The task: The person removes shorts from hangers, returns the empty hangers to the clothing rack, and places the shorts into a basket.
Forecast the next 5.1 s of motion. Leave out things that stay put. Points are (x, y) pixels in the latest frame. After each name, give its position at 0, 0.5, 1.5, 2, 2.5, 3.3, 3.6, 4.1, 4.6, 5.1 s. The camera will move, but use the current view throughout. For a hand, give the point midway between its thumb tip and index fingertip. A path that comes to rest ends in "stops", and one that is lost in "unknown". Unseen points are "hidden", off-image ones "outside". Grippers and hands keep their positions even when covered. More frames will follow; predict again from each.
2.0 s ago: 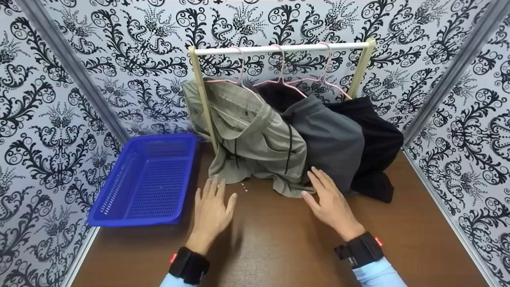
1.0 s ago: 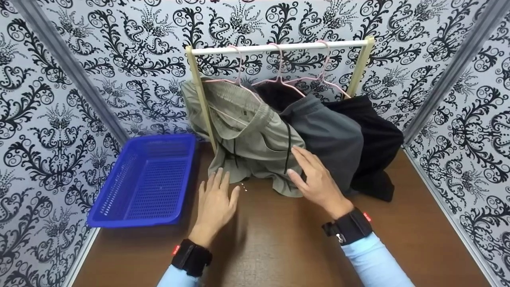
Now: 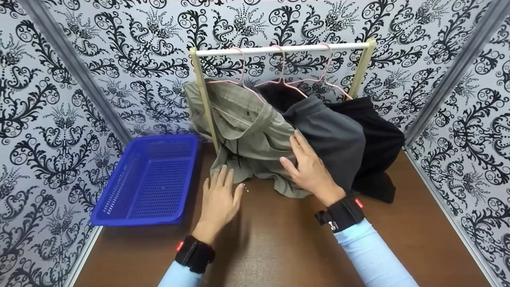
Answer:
olive green shorts: (250, 140) (250, 140) (250, 140) (250, 140) (250, 139) (251, 139) (253, 138) (257, 139) (261, 143) (266, 150)
pink wire hanger: (241, 95) (241, 95) (241, 95) (241, 94) (240, 94) (241, 94) (244, 93) (250, 91) (255, 98) (265, 109)
right hand: (288, 150) (286, 149) (296, 140) (292, 140) (291, 140) (295, 135) (297, 135) (305, 135) (311, 145) (319, 159)

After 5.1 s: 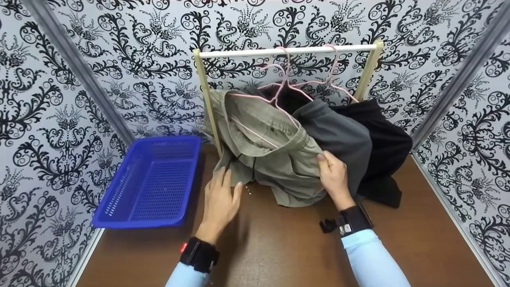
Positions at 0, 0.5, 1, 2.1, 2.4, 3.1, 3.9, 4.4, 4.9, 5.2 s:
olive green shorts: (269, 153) (270, 156) (272, 158) (277, 168) (279, 173) (277, 180) (275, 182) stops
pink wire hanger: (269, 112) (273, 120) (276, 124) (284, 143) (285, 147) (282, 157) (277, 161) (281, 160) stops
left hand: (236, 178) (238, 176) (237, 169) (232, 134) (232, 132) (228, 148) (218, 159) (216, 156) (212, 153) (208, 155)
right hand: (323, 163) (326, 170) (327, 176) (339, 193) (341, 197) (341, 197) (341, 187) (343, 190) (342, 193) (340, 192)

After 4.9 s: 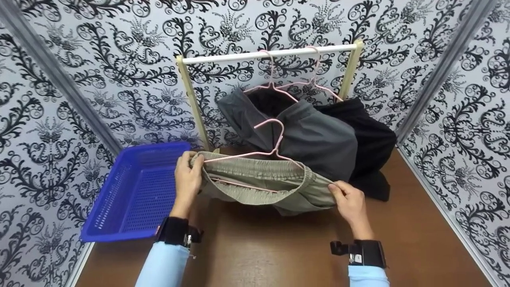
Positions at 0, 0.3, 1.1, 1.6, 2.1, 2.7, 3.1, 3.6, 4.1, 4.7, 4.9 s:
pink wire hanger: (271, 163) (271, 164) (276, 165) (277, 169) (280, 170) (275, 169) (275, 168) (274, 168) (275, 166) stops
left hand: (202, 159) (198, 161) (199, 158) (195, 157) (198, 155) (195, 163) (193, 166) (196, 168) (195, 169) (201, 171) (202, 172)

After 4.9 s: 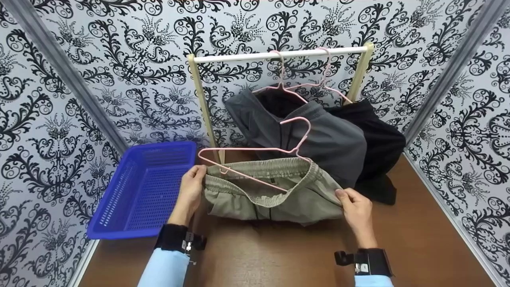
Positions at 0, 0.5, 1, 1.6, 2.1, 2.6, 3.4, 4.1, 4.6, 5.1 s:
olive green shorts: (273, 194) (273, 195) (273, 197) (273, 200) (274, 201) (274, 201) (271, 202) stops
pink wire hanger: (281, 163) (278, 162) (273, 162) (270, 163) (267, 165) (266, 166) (260, 171) (254, 175) stops
left hand: (209, 171) (210, 173) (214, 173) (224, 174) (227, 177) (228, 173) (254, 164) stops
right hand: (340, 197) (335, 198) (331, 200) (329, 201) (328, 202) (327, 202) (323, 204) (320, 205) (318, 203) (313, 201)

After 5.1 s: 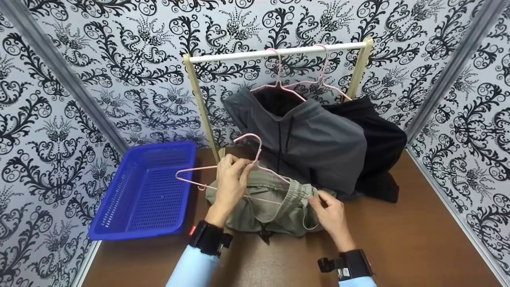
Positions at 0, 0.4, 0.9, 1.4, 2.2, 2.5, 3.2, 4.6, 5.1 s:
left hand: (254, 167) (254, 168) (254, 168) (249, 167) (245, 163) (245, 162) (244, 163) (258, 164) (258, 164)
right hand: (313, 201) (314, 202) (320, 202) (320, 200) (327, 204) (328, 204) (330, 210) (320, 201) (324, 203)

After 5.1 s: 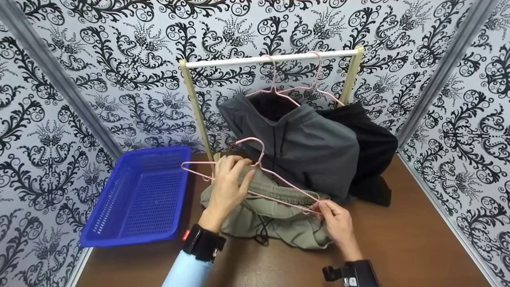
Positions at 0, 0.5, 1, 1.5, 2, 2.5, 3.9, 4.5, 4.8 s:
pink wire hanger: (254, 178) (264, 166) (272, 156) (273, 146) (272, 135) (263, 120) (252, 113) stops
left hand: (254, 168) (249, 164) (244, 164) (240, 165) stops
right hand: (318, 207) (325, 203) (330, 198) (330, 190) (329, 178) (323, 162) (310, 150) (314, 159) (317, 169)

